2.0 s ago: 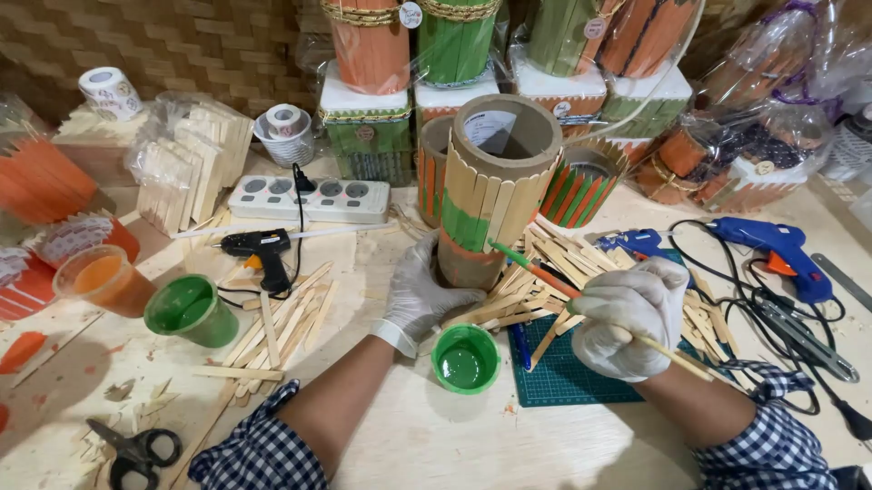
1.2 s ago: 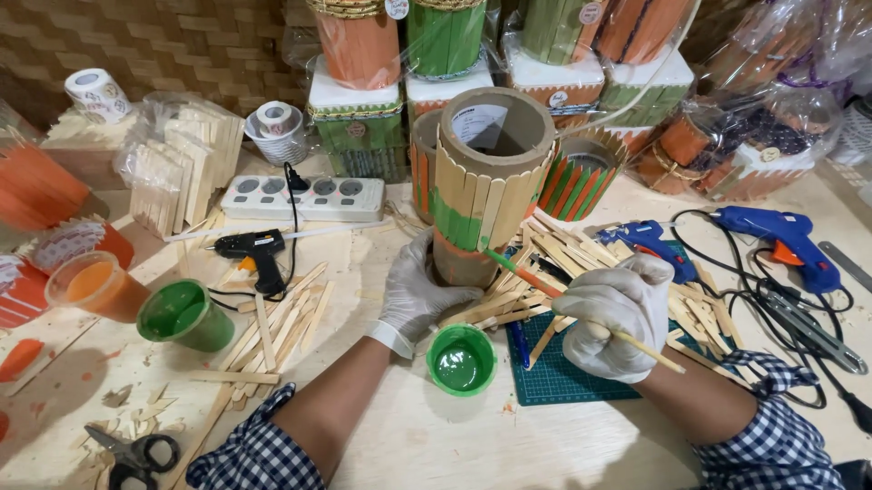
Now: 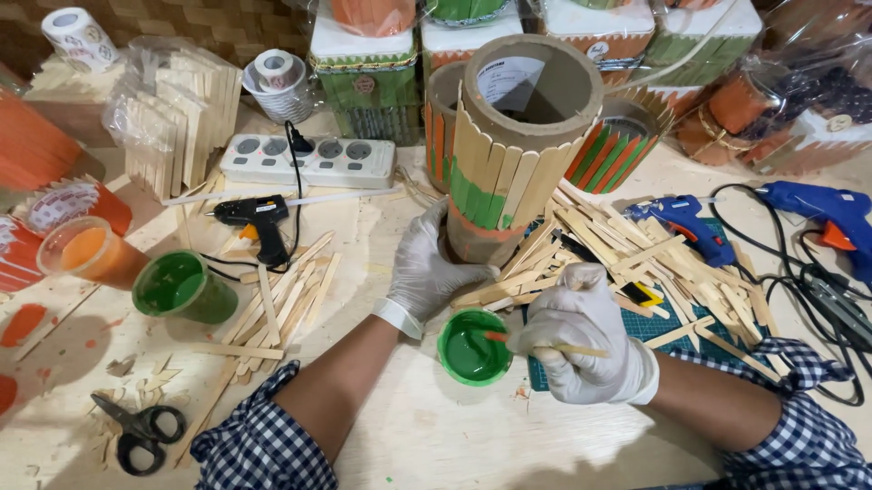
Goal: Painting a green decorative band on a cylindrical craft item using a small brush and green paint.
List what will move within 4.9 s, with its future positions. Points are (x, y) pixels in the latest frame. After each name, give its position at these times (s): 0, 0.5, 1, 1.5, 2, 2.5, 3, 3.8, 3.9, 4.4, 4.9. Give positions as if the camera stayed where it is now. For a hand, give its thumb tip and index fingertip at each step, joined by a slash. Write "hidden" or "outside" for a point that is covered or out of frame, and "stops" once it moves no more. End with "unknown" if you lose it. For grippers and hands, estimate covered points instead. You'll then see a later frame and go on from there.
paintbrush with orange and wooden handle: (531, 343) (634, 314) (633, 275) (619, 285) (630, 296) (624, 290) (620, 292) (625, 291) (629, 293) (622, 293) (621, 291)
right hand: (544, 348)/(517, 333) (670, 330)/(639, 313) (664, 292)/(618, 267) (636, 301)/(605, 282) (651, 326)/(614, 295) (635, 316)/(601, 282) (631, 321)/(594, 285) (636, 332)/(599, 289) (640, 335)/(604, 292) (629, 328)/(594, 292) (632, 333)/(595, 289)

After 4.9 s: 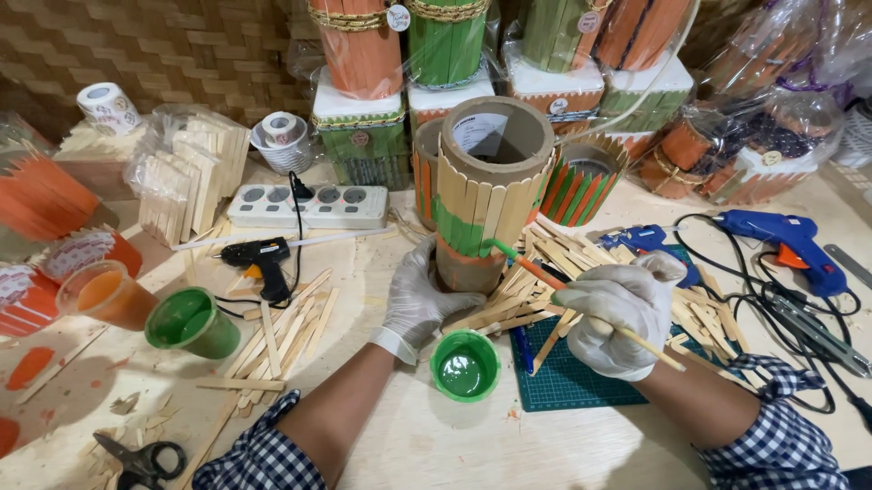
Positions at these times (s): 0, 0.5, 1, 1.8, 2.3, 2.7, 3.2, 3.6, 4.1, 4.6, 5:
paintbrush with orange and wooden handle: (580, 299) (586, 307) (588, 322) (588, 311) (602, 315) (620, 313) (617, 292) (597, 302) (584, 306) (622, 318) (611, 319)
left hand: (488, 298)/(465, 238) (486, 301)/(458, 235) (489, 298)/(459, 235) (493, 298)/(461, 232) (489, 296)/(461, 232) (487, 298)/(443, 228) (487, 297)/(457, 232) (489, 302)/(464, 234) (500, 302)/(468, 232) (492, 305)/(464, 243) (490, 296)/(465, 241)
right hand: (589, 333)/(560, 302) (596, 345)/(565, 309) (598, 362)/(568, 324) (602, 362)/(577, 319) (628, 356)/(583, 314) (660, 343)/(619, 314) (655, 321)/(615, 294) (641, 339)/(593, 304) (613, 350)/(586, 319) (641, 353)/(600, 328) (625, 354)/(589, 321)

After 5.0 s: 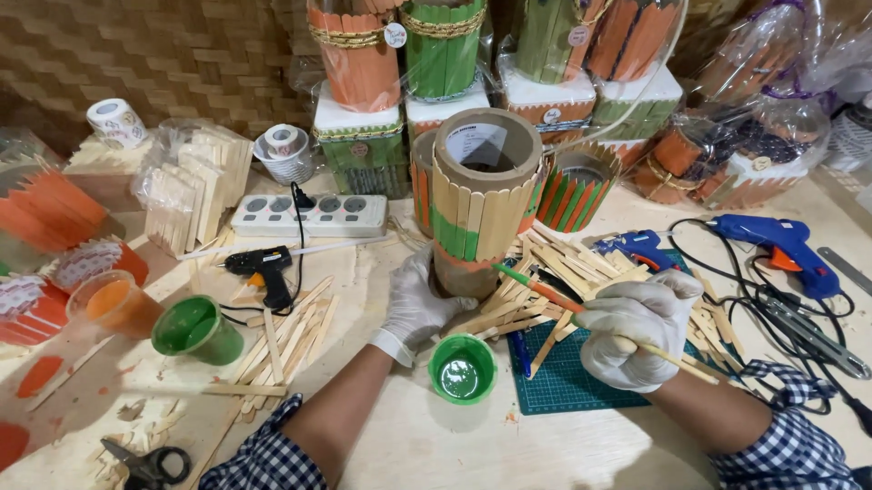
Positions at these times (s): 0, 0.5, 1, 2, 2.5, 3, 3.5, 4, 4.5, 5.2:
paintbrush with orange and wooden handle: (601, 320) (577, 297) (573, 299) (516, 364) (504, 360) (538, 316) (607, 309) (569, 307) (565, 315) (552, 315)
left hand: (487, 301)/(462, 247) (488, 297)/(464, 252) (492, 307)/(459, 243) (479, 307)/(441, 238) (479, 307)/(448, 243) (482, 296)/(453, 240) (483, 296)/(452, 241) (481, 297)/(448, 237) (479, 301)/(445, 241) (479, 302)/(440, 238)
right hand: (614, 354)/(581, 323) (593, 324)/(562, 299) (588, 334)/(558, 305) (524, 365)/(501, 367) (512, 361)/(488, 363) (537, 302)/(520, 321) (639, 323)/(605, 308) (583, 315)/(553, 303) (567, 344)/(554, 323) (557, 348)/(543, 322)

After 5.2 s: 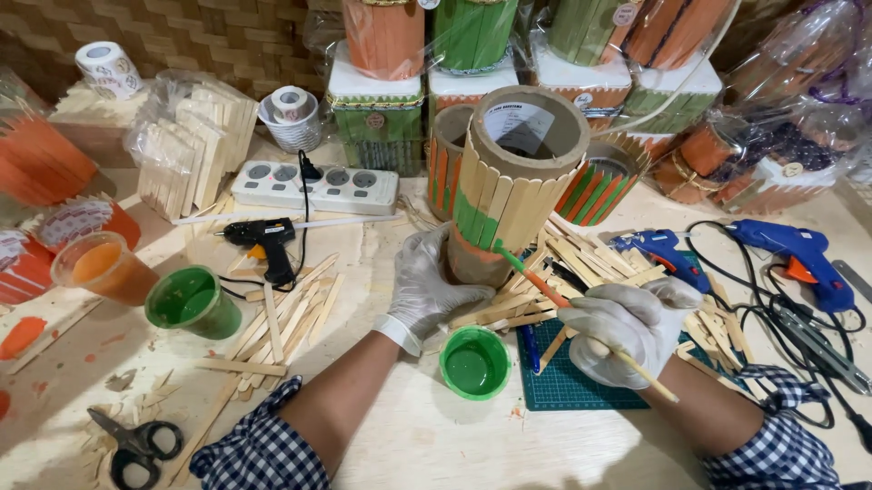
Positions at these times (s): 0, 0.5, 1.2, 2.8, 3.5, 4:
paintbrush with orange and wooden handle: (580, 317) (578, 323) (570, 333) (583, 332) (578, 334) (589, 335)
right hand: (586, 354)/(568, 323) (584, 363)/(562, 332) (572, 370)/(553, 338) (594, 364)/(565, 333) (599, 345)/(568, 330) (606, 356)/(571, 329)

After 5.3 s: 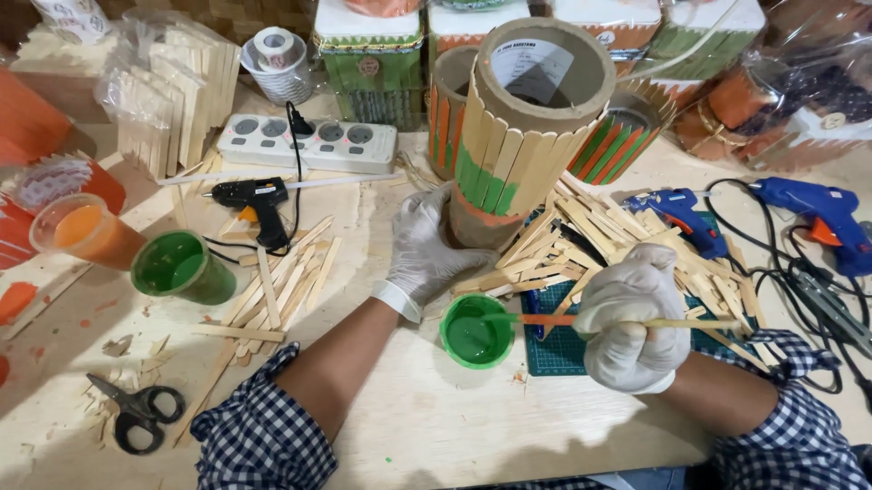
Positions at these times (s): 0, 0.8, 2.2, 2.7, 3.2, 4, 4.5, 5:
paintbrush with orange and wooden handle: (602, 321) (662, 263) (621, 295) (620, 291) (625, 307) (607, 304) (615, 302) (615, 300)
right hand: (593, 325)/(560, 318) (714, 285)/(660, 262) (643, 341)/(600, 291) (637, 321)/(609, 288) (650, 340)/(610, 294) (627, 328)/(592, 298) (632, 353)/(599, 305) (632, 355)/(600, 301)

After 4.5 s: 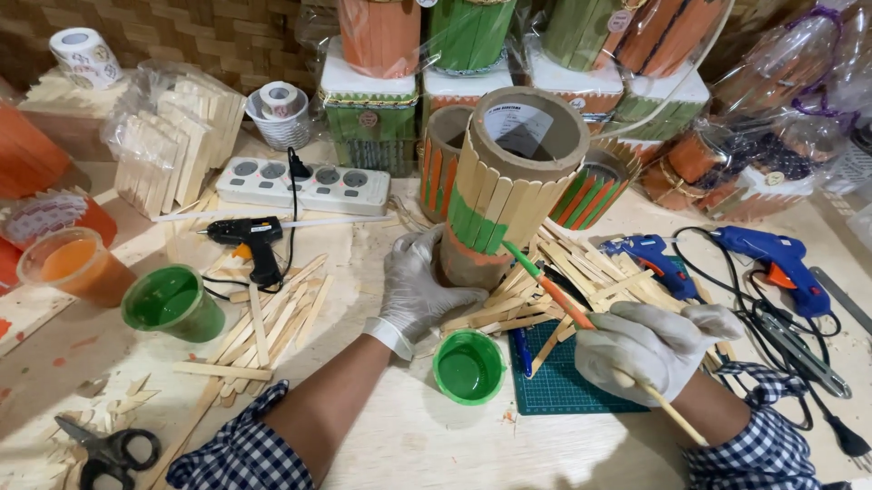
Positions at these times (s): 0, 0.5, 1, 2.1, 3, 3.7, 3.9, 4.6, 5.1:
paintbrush with orange and wooden handle: (599, 338) (600, 335) (593, 320) (656, 347) (512, 351) (565, 333) (609, 313) (590, 311) (578, 317)
right hand: (619, 386)/(585, 341) (619, 386)/(586, 336) (606, 355)/(583, 326) (686, 379)/(629, 341) (521, 361)/(510, 357) (587, 331)/(551, 335) (647, 315)/(609, 313) (612, 350)/(574, 314) (600, 367)/(563, 326)

